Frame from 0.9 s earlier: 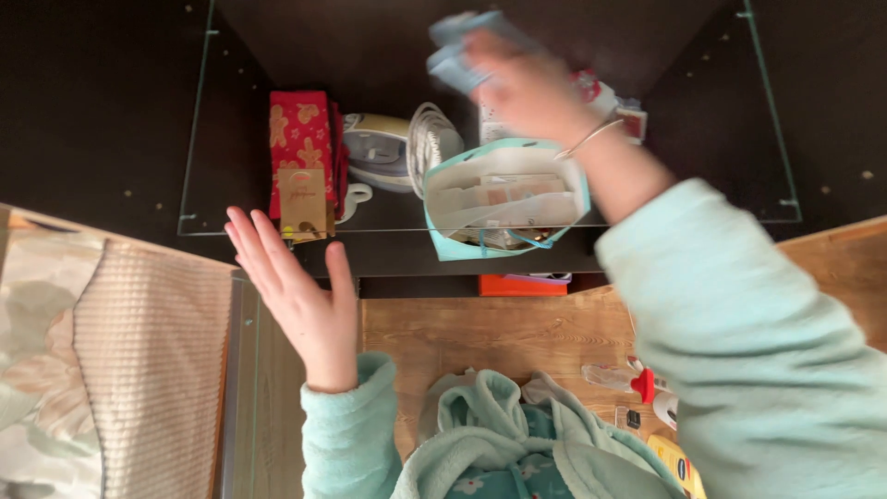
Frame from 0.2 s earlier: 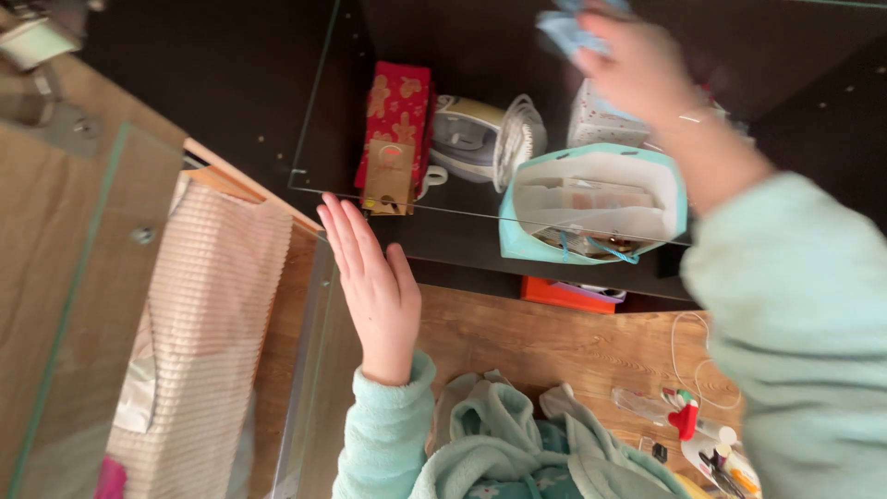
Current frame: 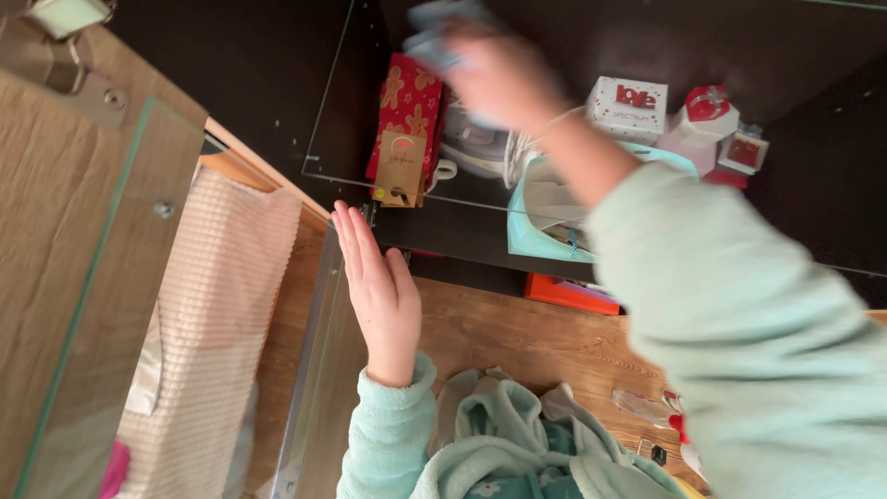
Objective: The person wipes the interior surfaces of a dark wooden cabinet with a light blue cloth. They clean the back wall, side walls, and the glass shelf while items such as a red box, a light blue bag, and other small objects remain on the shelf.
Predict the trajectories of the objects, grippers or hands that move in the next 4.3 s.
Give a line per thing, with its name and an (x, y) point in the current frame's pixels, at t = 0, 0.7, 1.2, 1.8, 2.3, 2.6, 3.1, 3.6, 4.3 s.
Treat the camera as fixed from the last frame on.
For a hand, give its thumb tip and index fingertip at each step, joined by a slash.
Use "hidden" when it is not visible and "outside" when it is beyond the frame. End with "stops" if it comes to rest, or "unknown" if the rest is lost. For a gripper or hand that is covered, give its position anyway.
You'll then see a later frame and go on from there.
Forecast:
light blue cloth: (443, 33) (547, 198) (798, 302) (410, 115) (360, 74) (522, 122) (400, 71) (482, 113) (535, 118)
left hand: (387, 253)/(353, 211) (437, 264)/(429, 215) (760, 376)/(758, 284) (461, 159)/(403, 111) (390, 96)/(374, 54) (552, 166)/(555, 120) (449, 84)/(417, 53) (504, 159)/(476, 111) (539, 182)/(525, 120)
right hand: (426, 56)/(424, 40) (515, 219)/(500, 200) (842, 303)/(808, 249) (706, 238)/(735, 170) (803, 204)/(834, 148) (806, 202)/(834, 147) (790, 206)/(826, 153) (791, 205)/(822, 159) (828, 214)/(823, 178)

